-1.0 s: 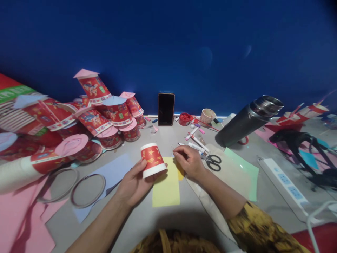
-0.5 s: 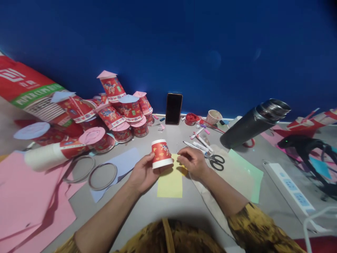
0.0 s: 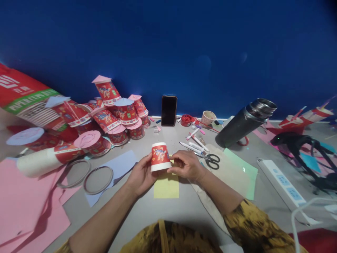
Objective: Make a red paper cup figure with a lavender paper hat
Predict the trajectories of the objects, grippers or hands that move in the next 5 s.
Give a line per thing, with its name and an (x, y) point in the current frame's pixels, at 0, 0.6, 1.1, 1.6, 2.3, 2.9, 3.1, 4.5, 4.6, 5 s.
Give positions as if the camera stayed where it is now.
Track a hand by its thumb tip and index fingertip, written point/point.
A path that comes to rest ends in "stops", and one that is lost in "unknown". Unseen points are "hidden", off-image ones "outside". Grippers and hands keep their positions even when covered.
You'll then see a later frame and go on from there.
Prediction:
red paper cup with white rim: (160, 157) (160, 157) (159, 159) (158, 159) (153, 153) (163, 164) stops
left hand: (155, 153)/(163, 152) (156, 159)/(162, 154) (156, 156)/(162, 150) (160, 159)/(161, 153) (147, 151)/(155, 149) (163, 172)/(158, 143) (160, 143)/(157, 125) (158, 140)/(157, 129) (156, 158)/(154, 142) (155, 166)/(153, 149)
right hand: (165, 173)/(170, 162) (169, 162)/(173, 164) (172, 161)/(172, 164) (168, 165)/(169, 165) (171, 157)/(171, 159) (181, 126)/(181, 116) (177, 122)/(180, 111) (182, 133)/(181, 134) (183, 134)/(182, 135) (171, 122)/(174, 114)

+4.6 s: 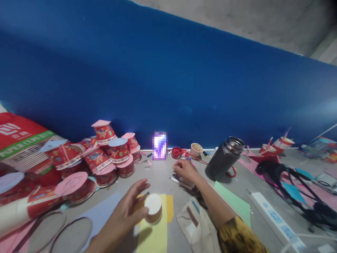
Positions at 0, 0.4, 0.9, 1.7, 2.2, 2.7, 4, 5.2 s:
left hand: (146, 202)/(145, 181) (144, 213)/(143, 190) (146, 212)/(145, 191) (152, 217)/(147, 191) (153, 222)/(152, 191) (152, 222)/(153, 193) stops
right hand: (174, 168)/(174, 170) (164, 156)/(166, 147) unknown

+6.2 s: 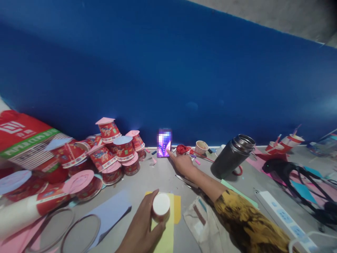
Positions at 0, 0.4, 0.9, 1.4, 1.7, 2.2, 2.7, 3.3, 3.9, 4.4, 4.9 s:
red paper cup with white rim: (161, 208) (161, 208) (160, 206) (157, 207) (152, 202) (153, 205) (159, 199) (160, 201) (154, 199) (158, 200) (157, 205)
left hand: (159, 222)/(159, 193) (160, 220)/(160, 193) (161, 221)/(160, 193) (164, 214)/(159, 197) (159, 212)/(153, 195) (156, 205)/(156, 198) (161, 200)/(160, 191) (158, 202)/(162, 194) (152, 194)/(160, 191) (156, 199)/(167, 195) (158, 206)/(169, 202)
right hand: (178, 160)/(168, 150) (187, 186)/(182, 178) (181, 208)/(180, 211) (181, 210)/(180, 214) (181, 211)/(179, 212) (181, 212)/(179, 213) (178, 215)/(180, 212) (171, 218)/(174, 220) (172, 214)/(175, 219) (172, 215)/(173, 216) (170, 214)/(172, 215)

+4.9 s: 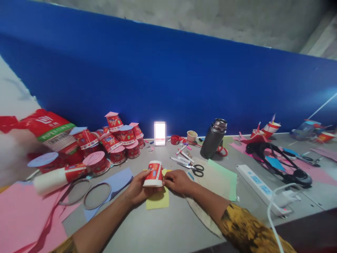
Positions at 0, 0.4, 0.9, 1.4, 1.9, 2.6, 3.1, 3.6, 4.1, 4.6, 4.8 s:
white marker with red tip: (186, 156) (186, 156) (186, 156) (186, 156) (186, 156) (186, 155) (186, 133) (182, 134) stops
left hand: (154, 170)/(162, 170) (150, 169)/(156, 170) (155, 171)/(159, 164) (159, 176)/(159, 166) (151, 167)/(156, 164) (151, 169)/(158, 167) (154, 170)/(158, 169) stops
right hand: (165, 183)/(166, 184) (166, 186)/(165, 186) (168, 182)/(170, 185) (168, 179)/(172, 184) (178, 159)/(182, 166) (188, 156)/(190, 157) (184, 132)/(184, 133) (181, 133)/(180, 133) stops

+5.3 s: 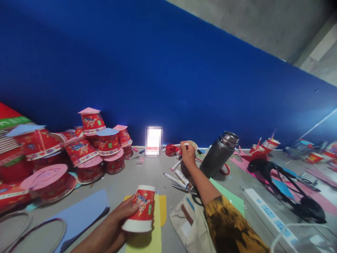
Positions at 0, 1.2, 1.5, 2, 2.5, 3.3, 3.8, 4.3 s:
red paper cup with white rim: (141, 209) (140, 207) (137, 202) (144, 207) (150, 214) stops
white marker with red tip: (183, 145) (187, 145) (182, 146) (176, 147) (151, 172) (153, 173) (164, 163) (168, 155)
left hand: (142, 203)/(148, 199) (141, 201)/(146, 197) (138, 193)/(149, 193) (145, 212)/(146, 191) (125, 186)/(130, 178) (102, 197)/(104, 203) unknown
right hand: (182, 143)/(180, 144) (185, 140)/(186, 143) (184, 138)/(183, 144) (177, 140)/(177, 144) (154, 164)/(157, 168) (155, 159)/(158, 164) (165, 147)/(165, 155) (172, 140)/(171, 149)

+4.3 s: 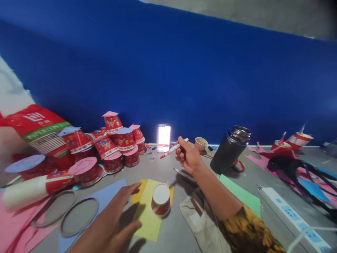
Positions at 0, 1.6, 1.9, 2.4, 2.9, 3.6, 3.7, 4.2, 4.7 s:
red paper cup with white rim: (161, 200) (161, 196) (161, 195) (144, 178) (142, 180) (146, 184) (146, 185) (139, 196) (142, 180)
white marker with red tip: (174, 148) (193, 142) (194, 140) (184, 143) (170, 152) (175, 169) (179, 179) (178, 183) (181, 175)
right hand: (178, 135)/(178, 144) (191, 138)/(192, 140) (192, 136)/(195, 141) (183, 139)/(184, 143) (170, 148)/(170, 152) (174, 161)/(174, 168) (176, 170)/(177, 179) (178, 177)/(177, 183) (179, 172)/(180, 177)

